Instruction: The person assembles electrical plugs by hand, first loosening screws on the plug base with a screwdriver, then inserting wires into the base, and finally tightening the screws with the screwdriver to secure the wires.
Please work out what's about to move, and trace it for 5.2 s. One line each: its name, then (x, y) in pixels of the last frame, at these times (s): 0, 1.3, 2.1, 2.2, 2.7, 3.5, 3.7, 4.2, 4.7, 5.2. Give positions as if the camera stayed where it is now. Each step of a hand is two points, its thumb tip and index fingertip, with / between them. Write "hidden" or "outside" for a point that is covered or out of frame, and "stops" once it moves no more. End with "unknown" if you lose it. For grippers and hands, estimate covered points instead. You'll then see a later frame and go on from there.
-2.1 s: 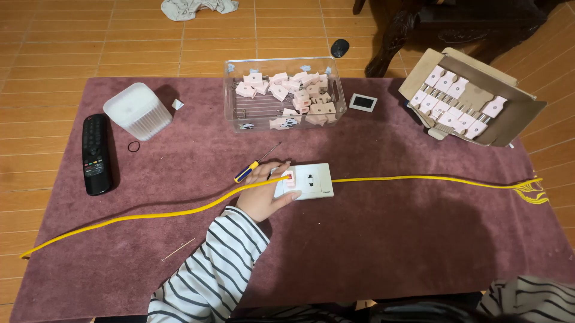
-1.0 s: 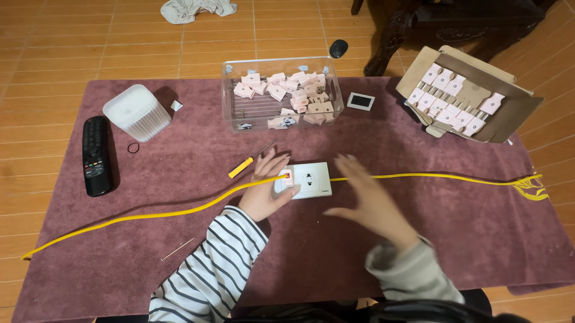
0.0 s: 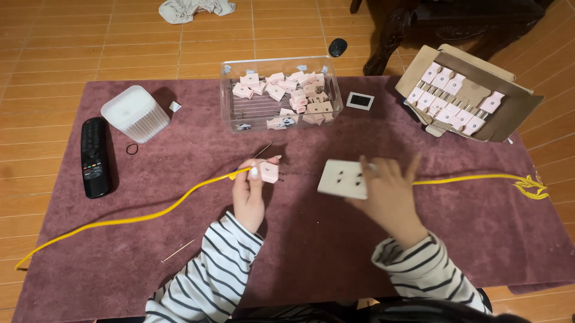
white socket plate with yellow cord: (347, 179) (405, 164) stops
yellow cable: (144, 218) (167, 209) (169, 213) stops
yellow and blue screwdriver: (249, 163) (251, 161) (267, 169) (268, 172) (267, 173) (266, 172) (267, 168) (267, 174) (264, 169) (265, 169)
pink plug base: (269, 171) (316, 154) (310, 159) stops
left hand: (256, 169)/(263, 159) (255, 175)/(253, 154) (264, 176)/(276, 168) (264, 177)/(277, 169) (254, 164)/(264, 168) (260, 171)/(265, 170) (264, 172)/(267, 163) (256, 165)/(263, 169) (263, 172)/(265, 159) (260, 169)/(267, 166)
right hand: (350, 200)/(364, 159) (326, 150)/(312, 147) (315, 160)/(314, 153) (312, 162)/(315, 153) (310, 165)/(313, 154) stops

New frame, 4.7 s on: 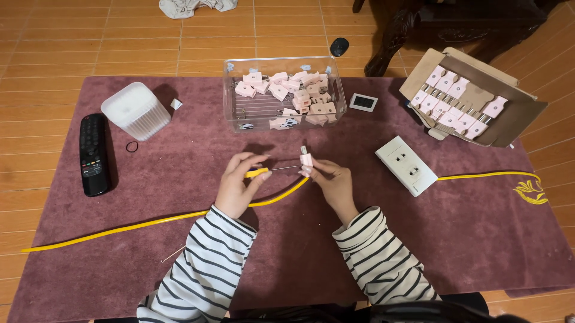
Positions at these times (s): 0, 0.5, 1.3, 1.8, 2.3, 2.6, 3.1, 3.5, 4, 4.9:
yellow and blue screwdriver: (265, 170) (266, 170) (266, 176) (264, 176) (275, 194) (281, 204) (285, 206) (284, 198) (270, 177) (284, 194)
pink plug base: (306, 163) (309, 162) (306, 164) (304, 165) (310, 167) (313, 168) (319, 186) stops
left hand: (263, 173)/(266, 160) (261, 170)/(267, 167) (258, 167)/(264, 173) (252, 163)/(260, 175) (278, 198)/(277, 186) (281, 204)/(282, 196) (283, 203)/(284, 196) (286, 202)/(286, 185) (273, 182)/(274, 173) (278, 190)/(281, 181)
right hand: (306, 169)/(311, 158) (308, 167)/(312, 157) (306, 167)/(310, 157) (303, 169)/(306, 158) (311, 169)/(308, 158) (310, 168)/(311, 152) (320, 156)/(331, 145) (319, 162)/(317, 158) (316, 163)/(317, 159) (301, 176)/(303, 172)

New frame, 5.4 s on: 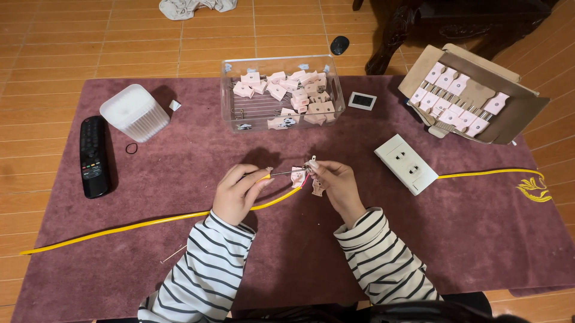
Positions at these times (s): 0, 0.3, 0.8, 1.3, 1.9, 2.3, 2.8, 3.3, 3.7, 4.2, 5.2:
yellow cable: (165, 220) (165, 219) (165, 220) (164, 218) (153, 207) stops
yellow and blue screwdriver: (267, 176) (269, 176) (268, 181) (268, 178) (254, 174) (279, 205) (275, 201) (275, 204) (274, 205) (272, 195) (276, 187)
pink plug base: (318, 187) (318, 187) (318, 187) (318, 187) (318, 187) (318, 187) (315, 185) (298, 188) (299, 193) (303, 188) (323, 170)
metal plug prong: (311, 165) (312, 165) (311, 166) (311, 164) (318, 159) (307, 172) (290, 190) (291, 193) (292, 193) (301, 182) (315, 162)
left hand: (268, 179)/(270, 171) (268, 179)/(271, 174) (262, 179)/(268, 175) (273, 189)/(267, 181) (258, 179)/(251, 172) (280, 195)/(289, 192) (279, 193)/(286, 188) (278, 195)/(286, 192) (278, 196)/(284, 194) (283, 194)/(281, 180) (276, 191)/(278, 184)
right hand: (313, 167)/(313, 163) (315, 166)/(312, 164) (314, 168)/(315, 164) (316, 164)/(316, 160) (324, 160)/(321, 158) (293, 199)/(289, 192) (311, 194)/(324, 180) (295, 194)/(293, 198) (290, 201)/(302, 207) (296, 195)/(299, 200) (317, 172)/(315, 164)

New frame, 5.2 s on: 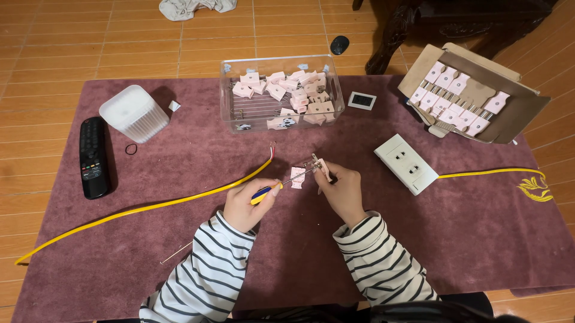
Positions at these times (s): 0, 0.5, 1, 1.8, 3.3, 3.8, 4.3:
yellow and blue screwdriver: (277, 187) (276, 181) (275, 182) (273, 173) (255, 173) (270, 183) (268, 182)
pink plug base: (323, 170) (322, 170) (321, 170) (330, 157) (325, 161) (314, 176) (314, 173)
metal plug prong: (315, 161) (315, 162) (314, 161) (328, 147) (321, 150) hidden hidden
left hand: (277, 191)/(279, 184) (275, 188)/(281, 182) (270, 182)/(274, 170) (272, 179)/(277, 168) (258, 177)/(257, 168) (279, 183)/(286, 180) (283, 189)/(285, 178)
right hand: (317, 172)/(315, 164) (315, 173)/(314, 165) (314, 173)/(313, 168) (327, 155)/(319, 158) (324, 154)/(317, 165) (318, 167)/(309, 181) (318, 166)/(309, 177)

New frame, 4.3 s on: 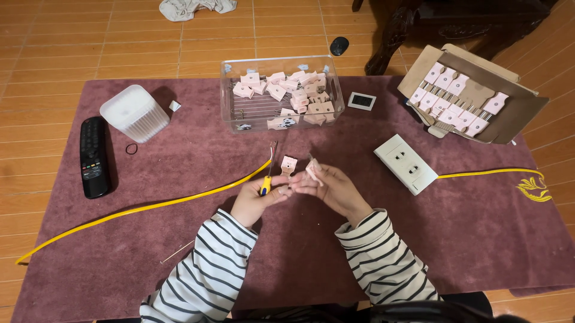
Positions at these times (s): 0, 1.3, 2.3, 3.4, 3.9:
yellow and blue screwdriver: (268, 182) (276, 207) (273, 211) (278, 182) (277, 186)
pink plug base: (314, 172) (307, 182) (301, 199) (322, 165) (319, 168)
metal plug prong: hidden (293, 192) (290, 190) (317, 156) (313, 159)
left hand: (283, 189)/(285, 178) (281, 194)/(286, 191) (276, 197)/(284, 198) (281, 192)/(279, 174) (278, 191)/(281, 183)
right hand: (318, 165)/(309, 177) (309, 170)/(302, 186) (300, 194)/(299, 207) (316, 166)/(316, 162) (313, 172)/(313, 165)

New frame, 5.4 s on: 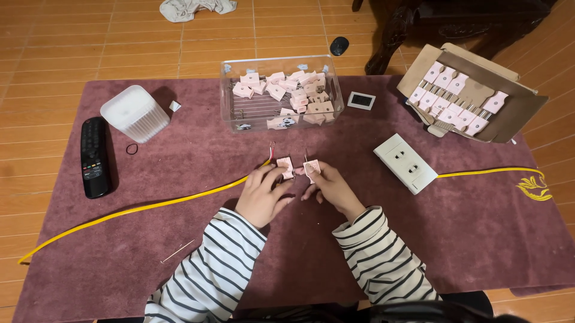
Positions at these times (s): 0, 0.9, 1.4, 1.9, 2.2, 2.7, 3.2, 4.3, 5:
pink plug base: (312, 169) (308, 180) (304, 195) (302, 194) (316, 169) (310, 172) (319, 168) (307, 176) (299, 182)
pink plug cover half: (285, 168) (287, 171) (287, 171) (287, 171) (287, 171) (288, 180) (286, 191) (287, 182) (291, 184)
left hand: (290, 197)/(289, 182) (280, 191)/(286, 185) (284, 196)/(291, 196) (288, 192)/(288, 187) (280, 191)/(275, 172) (291, 198)/(286, 170) (293, 202)/(292, 176) (291, 193)/(285, 178) (295, 198)/(287, 180)
right hand: (310, 166)/(305, 168) (297, 185)/(305, 194) (294, 203)/(307, 209) (292, 198)/(305, 208) (308, 170)/(306, 177) (304, 173)/(303, 176) (318, 158)/(307, 168) (305, 165)/(297, 172) (303, 167)/(290, 176)

